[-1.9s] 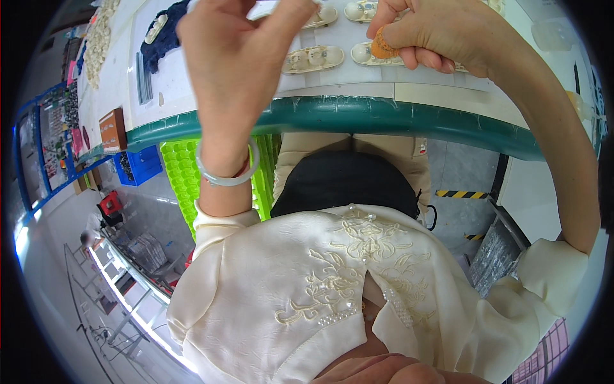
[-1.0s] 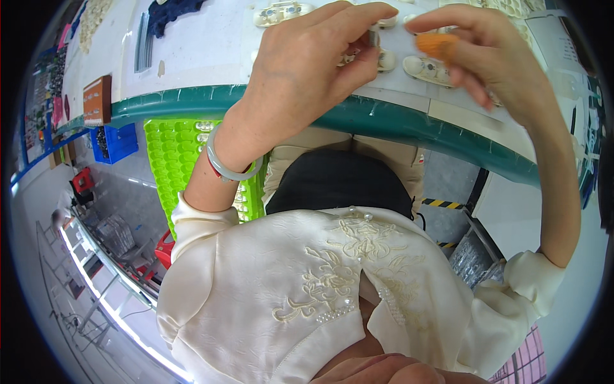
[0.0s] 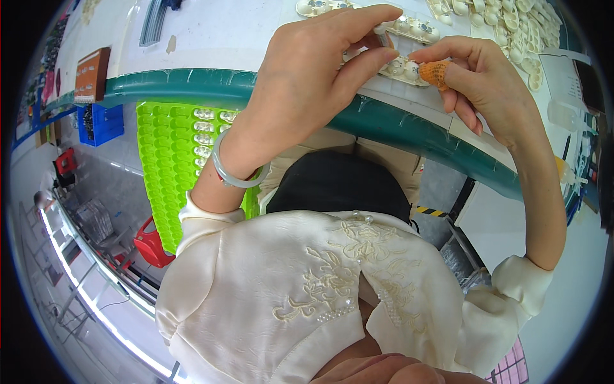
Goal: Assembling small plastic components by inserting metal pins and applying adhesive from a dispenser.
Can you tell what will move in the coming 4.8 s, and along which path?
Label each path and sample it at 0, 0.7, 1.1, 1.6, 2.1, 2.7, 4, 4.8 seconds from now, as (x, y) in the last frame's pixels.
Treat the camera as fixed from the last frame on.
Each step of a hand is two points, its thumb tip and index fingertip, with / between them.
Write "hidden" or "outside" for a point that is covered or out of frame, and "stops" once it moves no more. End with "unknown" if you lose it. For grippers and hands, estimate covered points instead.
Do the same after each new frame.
small silver metal rod with white tip: (384, 37) (395, 52) outside (329, 29) (326, 30) (327, 29) (305, 33) (234, 14)
left hand: (383, 57)/(401, 19) (382, 58)/(415, 31) (342, 8)/outside (335, 45)/(345, 14) (327, 45)/(344, 13) (323, 44)/(338, 13) (311, 47)/(315, 17) (254, 16)/(245, 2)
right hand: (434, 71)/(415, 65) (415, 58)/(397, 52) (397, 56)/(401, 69) (418, 56)/(403, 56) (417, 56)/(402, 57) (349, 41)/(341, 44) (326, 38)/(330, 51) (331, 39)/(338, 45)

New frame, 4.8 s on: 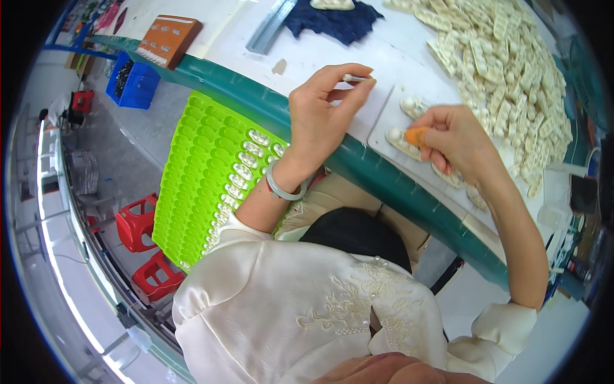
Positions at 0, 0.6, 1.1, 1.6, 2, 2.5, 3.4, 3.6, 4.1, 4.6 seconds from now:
small silver metal rod with white tip: (357, 79) (339, 37) (335, 43) stops
squeeze bottle of amber glue: (539, 261) (539, 261) (539, 261) (539, 261) (539, 261) (540, 270) (510, 195) (473, 150) (458, 134) (456, 132)
left hand: (369, 88)/(366, 72) (341, 43)/(338, 33) (382, 146)/(394, 133) (362, 138)/(380, 134) (350, 127)/(362, 121) (359, 130)/(371, 125) (368, 165)/(394, 150) (370, 168)/(398, 153) stops
right hand: (413, 134)/(415, 140) (412, 138)/(418, 147) (412, 138)/(416, 147) (437, 223)/(439, 212) (516, 273)/(530, 286) (527, 258)/(543, 257) (536, 218)/(528, 183) (446, 177)/(484, 156) (444, 159)/(474, 147) (437, 159)/(471, 145)

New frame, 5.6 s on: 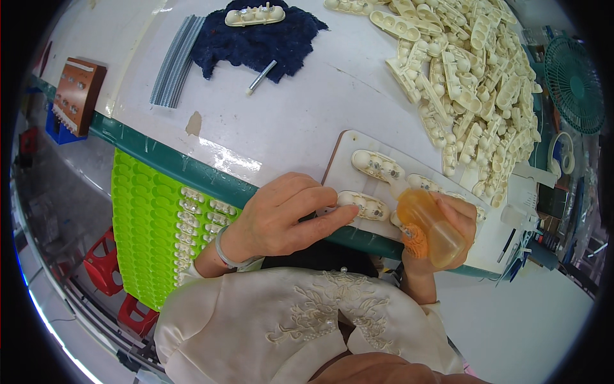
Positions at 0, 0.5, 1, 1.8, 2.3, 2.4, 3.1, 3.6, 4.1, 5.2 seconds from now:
squeeze bottle of amber glue: (429, 226) (434, 238) (433, 237) (438, 247) (440, 248) (443, 250) (450, 257) (456, 267) (457, 258) (466, 260)
left hand: (329, 217)/(351, 211) (317, 207)/(336, 201) (314, 205)/(335, 196) (313, 197)/(328, 188) (312, 195)/(325, 187) (312, 194)/(324, 186) (305, 188)/(319, 181) (301, 185)/(313, 176) (293, 179)/(301, 167) (286, 174)/(294, 161)
right hand: (405, 223)/(440, 203) (406, 234)/(446, 219) (405, 235)/(445, 222) (414, 246)/(452, 233) (415, 249)/(453, 233) (418, 253)/(455, 236) (429, 257)/(461, 245) (436, 264)/(468, 255) (437, 255)/(468, 247) (457, 253)/(474, 250)

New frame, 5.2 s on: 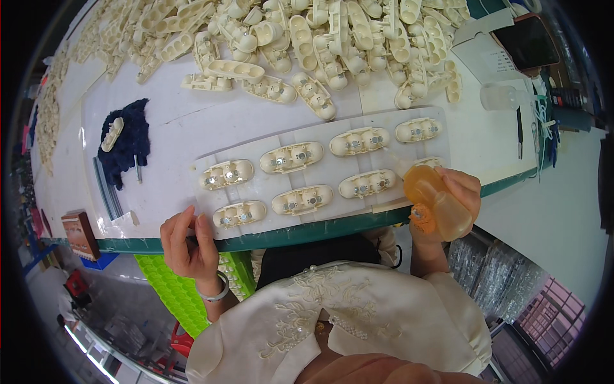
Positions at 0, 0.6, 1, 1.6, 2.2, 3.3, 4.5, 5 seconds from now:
squeeze bottle of amber glue: (436, 200) (434, 196) (460, 198) (460, 195) (460, 195) (457, 192) (474, 191) (474, 190)
left hand: (198, 215)/(189, 207) (197, 214)/(188, 207) (193, 214)/(185, 205) (188, 218)/(181, 205) (177, 236)/(176, 206) (171, 240)/(175, 206) (170, 235)/(175, 205) (173, 233)/(178, 203)
right hand: (413, 199)/(443, 180) (409, 196)/(444, 176) (439, 197)/(469, 179) (439, 192)/(466, 174) (449, 186)/(467, 172) (427, 195)/(464, 171) (468, 183)/(480, 169) (462, 181)/(479, 167)

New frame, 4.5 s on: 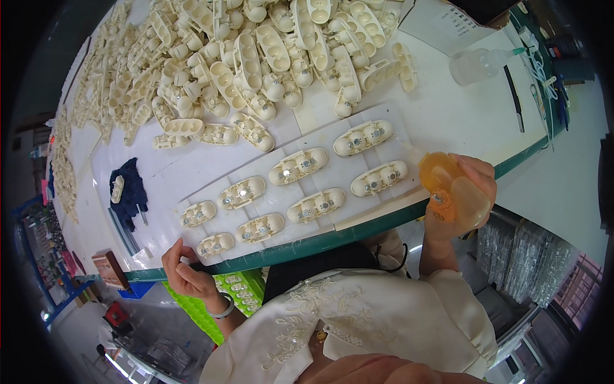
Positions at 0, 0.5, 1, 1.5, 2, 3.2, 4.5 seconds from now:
squeeze bottle of amber glue: (454, 189) (456, 187) (322, 272) (285, 261) (271, 269) (283, 271) (315, 263)
left hand: (174, 265)/(177, 239) (176, 262)/(179, 237) (195, 259)/(189, 240) (206, 256)/(188, 249) (228, 244)/(196, 230) (225, 244)/(193, 230) (209, 251)/(189, 242)
right hand: (444, 182)/(460, 161) (437, 181)/(459, 159) (309, 293)/(325, 256) (278, 267)/(274, 247) (275, 268)/(257, 266) (279, 277)/(276, 260) (303, 276)/(315, 251)

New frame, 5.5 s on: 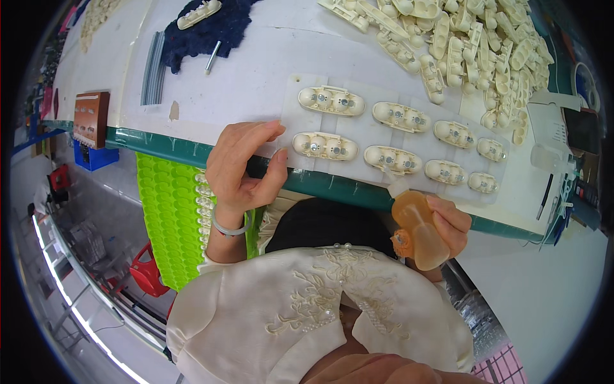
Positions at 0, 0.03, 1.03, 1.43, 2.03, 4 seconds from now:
squeeze bottle of amber glue: (419, 228) (419, 230) (444, 235) (445, 239) (457, 242) (472, 233)
left hand: (276, 147)/(273, 120) (276, 147)/(273, 120) (272, 144)/(268, 117) (271, 142)/(266, 115) (267, 142)/(263, 114) (259, 135)/(252, 107)
right hand: (404, 229)/(437, 219) (403, 229)/(436, 220) (422, 232)/(456, 226) (424, 234)/(452, 227) (429, 238)/(468, 231) (463, 223)/(477, 220)

